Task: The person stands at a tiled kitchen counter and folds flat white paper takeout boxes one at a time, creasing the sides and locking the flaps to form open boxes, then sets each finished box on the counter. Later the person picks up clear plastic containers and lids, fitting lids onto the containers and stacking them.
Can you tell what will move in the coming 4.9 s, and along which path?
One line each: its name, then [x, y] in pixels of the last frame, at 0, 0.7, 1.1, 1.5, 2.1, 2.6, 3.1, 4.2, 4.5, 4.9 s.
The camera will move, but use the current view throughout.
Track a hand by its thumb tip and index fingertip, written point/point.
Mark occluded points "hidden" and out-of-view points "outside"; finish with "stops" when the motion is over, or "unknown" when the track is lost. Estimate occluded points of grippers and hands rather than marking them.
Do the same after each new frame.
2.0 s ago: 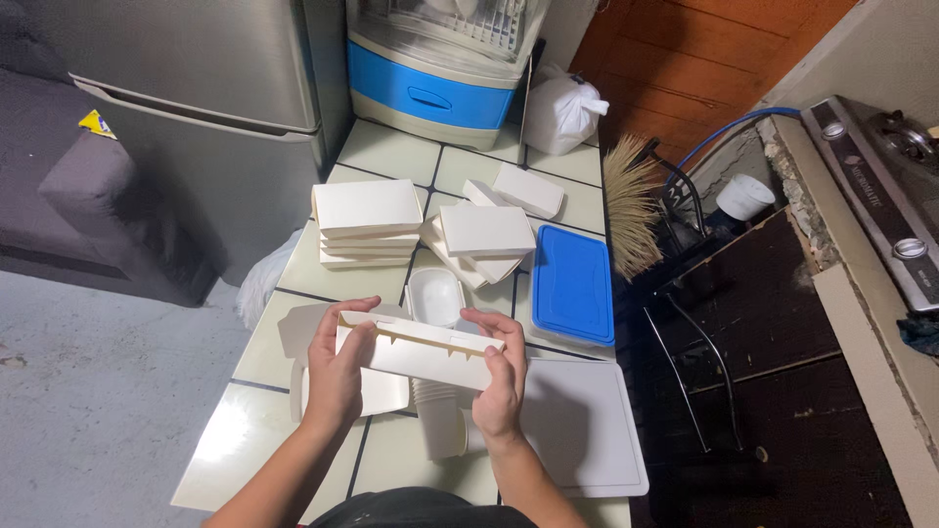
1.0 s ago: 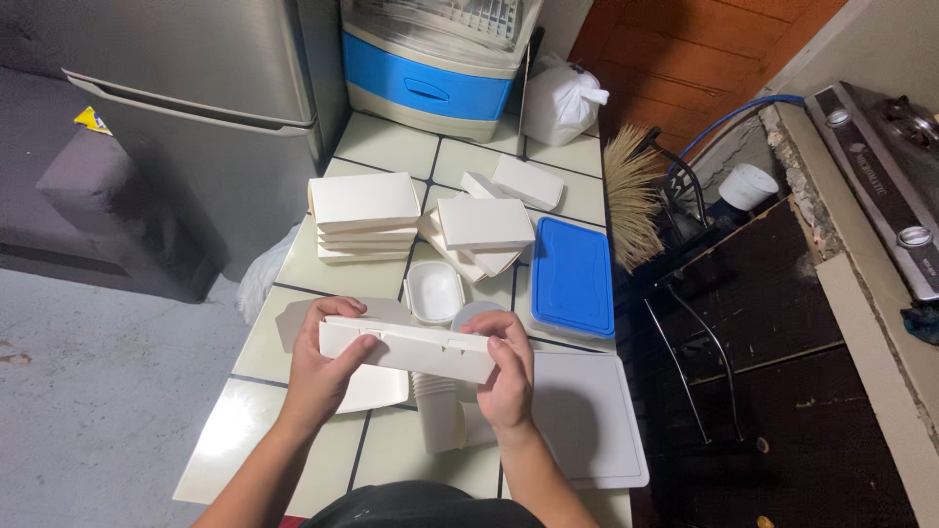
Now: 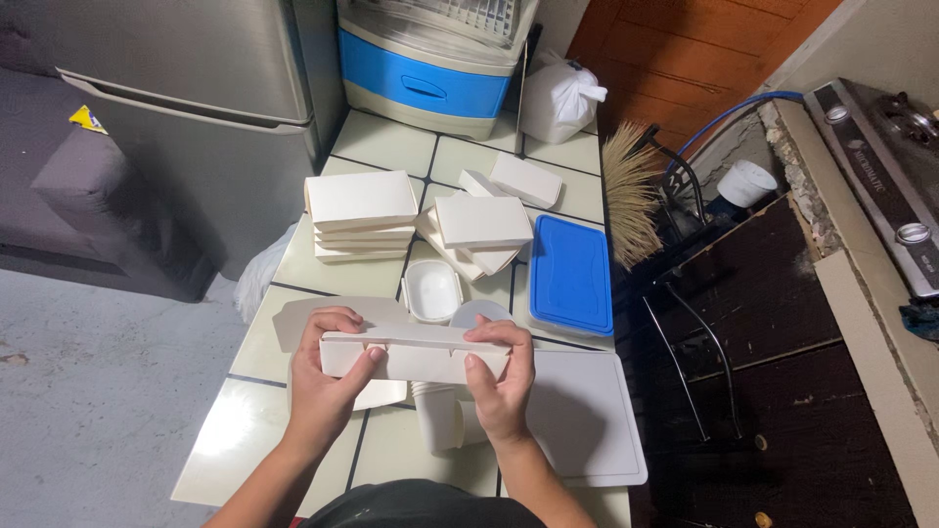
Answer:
white paper takeout box: [414, 356] [413, 361] [419, 362] [419, 363] [411, 365] [423, 372] [432, 364] [427, 308] [470, 222] [493, 209]
left hand: [379, 351]/[358, 336] [379, 356]/[356, 343] [398, 387]/[377, 345] [387, 365]/[369, 346] [369, 351]/[353, 342] [397, 414]/[378, 363] [397, 397]/[373, 352] [370, 283]/[375, 263] [365, 265]/[362, 245] [350, 312]/[358, 307]
right hand: [469, 356]/[484, 335] [469, 362]/[481, 350] [485, 358]/[494, 352] [479, 360]/[488, 351] [436, 403]/[478, 361] [452, 412]/[493, 367] [533, 382]/[509, 321] [473, 288]/[475, 264] [510, 210]/[522, 195] [529, 194]/[532, 196]

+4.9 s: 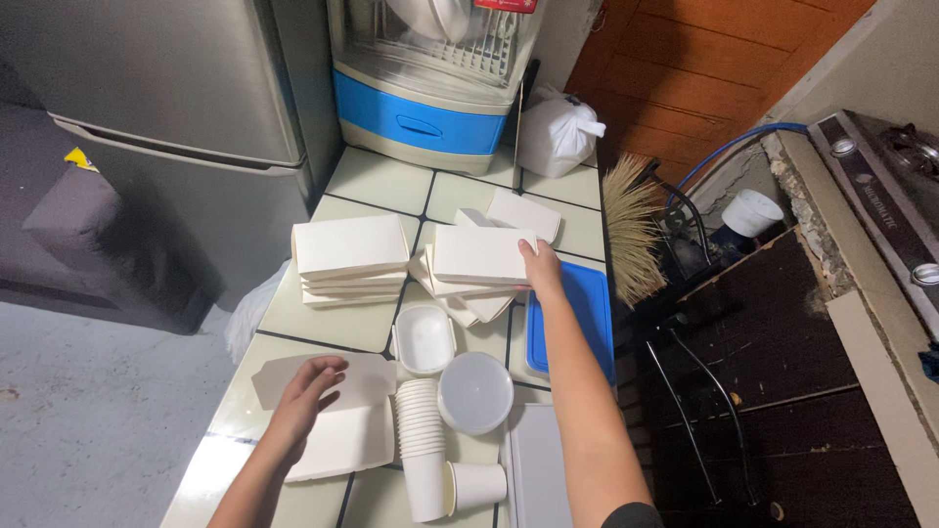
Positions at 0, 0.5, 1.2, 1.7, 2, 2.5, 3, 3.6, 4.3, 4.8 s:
white paper takeout box: [340, 418] [299, 448] outside outside outside [216, 483] [224, 461] [298, 502] outside outside
left hand: [331, 372]/[341, 364] [288, 392]/[281, 368] [276, 412]/[279, 374] [286, 419]/[284, 413] [281, 421]/[264, 388] [292, 388]/[300, 373] [213, 380]/[251, 319] [280, 359]/[326, 357] [411, 520]/[369, 375] [357, 466]/[304, 429]
right hand: [521, 241]/[525, 241] [530, 248]/[550, 235] [369, 391]/[361, 369] [362, 413]/[362, 409] [379, 387]/[385, 387] [399, 356]/[411, 356] [447, 337]/[443, 323] [476, 393]/[483, 350] [547, 487]/[562, 406] [485, 482]/[553, 364]

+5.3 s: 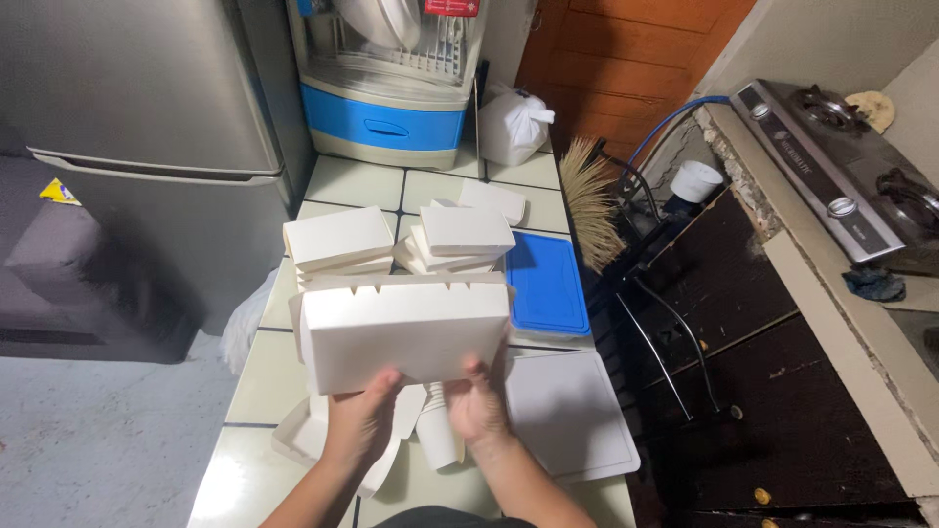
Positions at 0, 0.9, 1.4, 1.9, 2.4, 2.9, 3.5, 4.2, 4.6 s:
white paper takeout box: [406, 334] [415, 386] [414, 384] [405, 406] [382, 365] [371, 353] [403, 330] [431, 346] [447, 337]
left hand: [393, 377]/[383, 342] [368, 366]/[349, 321] [389, 391]/[369, 305] [349, 394]/[370, 314] [289, 329]/[335, 310] [285, 332]/[326, 309] [333, 368]/[335, 328] [354, 365]/[346, 308] [417, 400]/[366, 315]
right hand: [474, 367]/[499, 304] [444, 328]/[437, 310] [452, 310]/[446, 290] [456, 330]/[438, 317] [485, 317]/[478, 281] [468, 399]/[470, 360] [484, 334]/[504, 281] [499, 375]/[502, 338] [560, 316]/[540, 291]

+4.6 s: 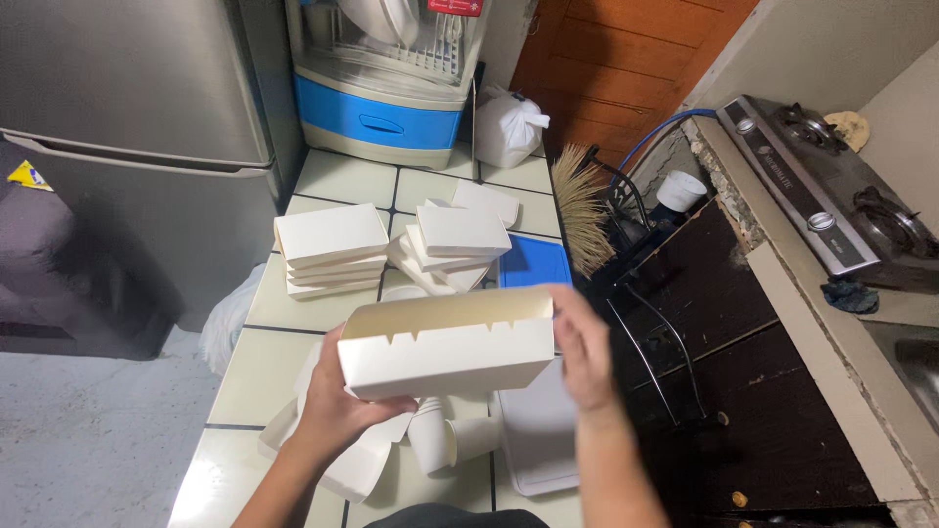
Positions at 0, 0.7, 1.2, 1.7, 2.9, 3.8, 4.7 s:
white paper takeout box: [446, 343] [447, 381] [470, 408] [459, 406] [431, 383] [439, 395] [445, 411]
left hand: [413, 406]/[365, 319] [415, 444]/[380, 336] [414, 457]/[415, 390] [409, 459]/[387, 418] [378, 428]/[360, 417] [392, 442]/[353, 409] [407, 447]/[386, 423]
right hand: [560, 326]/[540, 300] [462, 341]/[453, 324] [459, 379]/[428, 355] [501, 360]/[471, 361] [546, 335]/[520, 310] [520, 358]/[527, 342] [480, 403]/[471, 383]

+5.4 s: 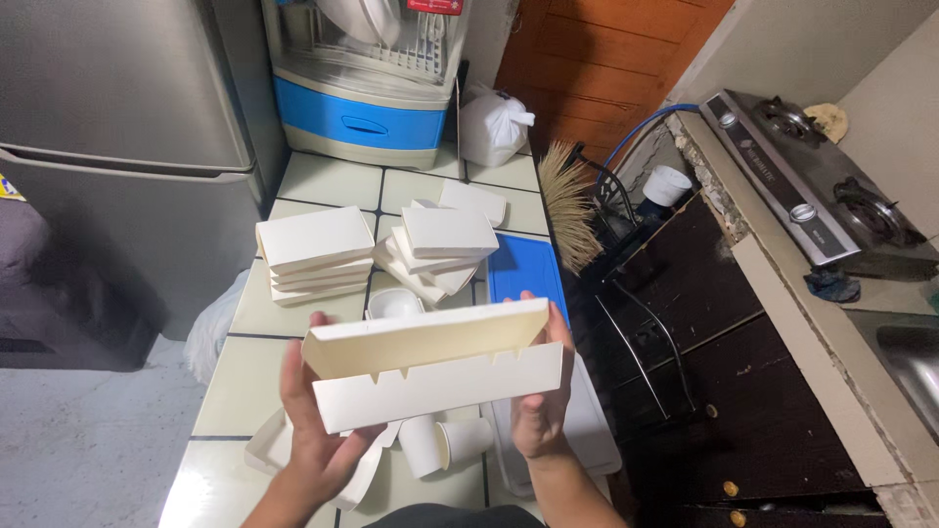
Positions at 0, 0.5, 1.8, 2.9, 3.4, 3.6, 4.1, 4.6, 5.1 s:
white paper takeout box: [434, 364] [448, 377] [425, 355] [427, 360] [439, 360] [449, 360] [443, 358] [427, 359] [421, 359]
left hand: [377, 421]/[297, 351] [389, 412]/[330, 370] [349, 347]/[358, 336] [351, 353]/[361, 345] [362, 356]/[386, 347] [380, 381]/[398, 341] [410, 379]/[383, 353] [395, 374]/[366, 355] [386, 371]/[355, 348]
right hand: [535, 399]/[548, 307] [539, 391]/[562, 327] [493, 370]/[508, 316] [488, 369]/[501, 340] [510, 350]/[517, 342] [522, 349]/[529, 343] [520, 350]/[525, 345] [501, 357]/[508, 350] [487, 364]/[473, 361]

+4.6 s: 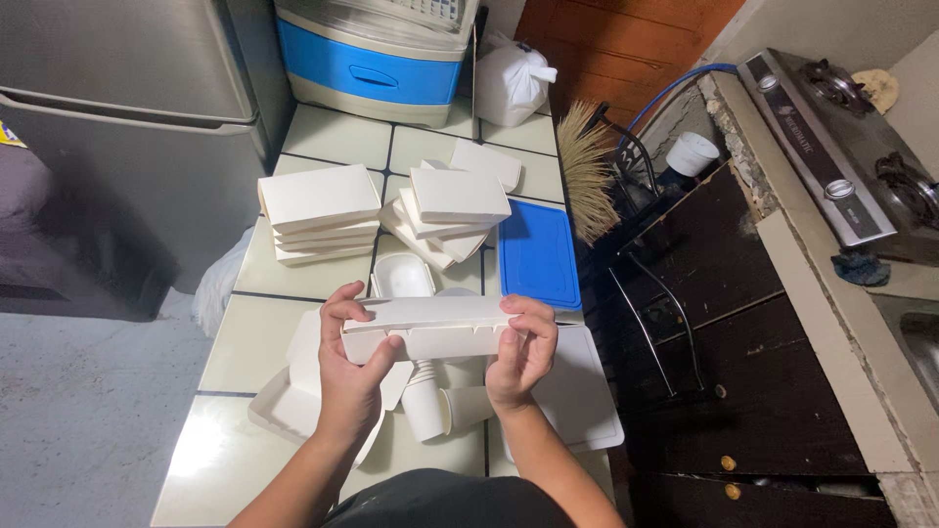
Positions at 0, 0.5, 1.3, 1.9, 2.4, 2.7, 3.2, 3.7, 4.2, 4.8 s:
white paper takeout box: [431, 327] [425, 327] [404, 325] [405, 333] [400, 326] [402, 326] [405, 326] [410, 329] [408, 334] [416, 337]
left hand: [398, 341]/[368, 321] [389, 337]/[357, 313] [362, 324]/[337, 303] [365, 334]/[343, 311] [361, 331]/[335, 310] [360, 335]/[336, 311] [363, 335]/[338, 313] [374, 349]/[344, 328] [374, 348]/[350, 325] [348, 334]/[351, 338]
right hand: [509, 329]/[517, 321] [493, 334]/[479, 331] [439, 347]/[458, 317] [463, 338]/[448, 304] [479, 324]/[477, 298] [489, 313]/[477, 303] [464, 332]/[468, 306] [463, 335]/[474, 315] [457, 347]/[470, 331] [453, 375]/[470, 356]

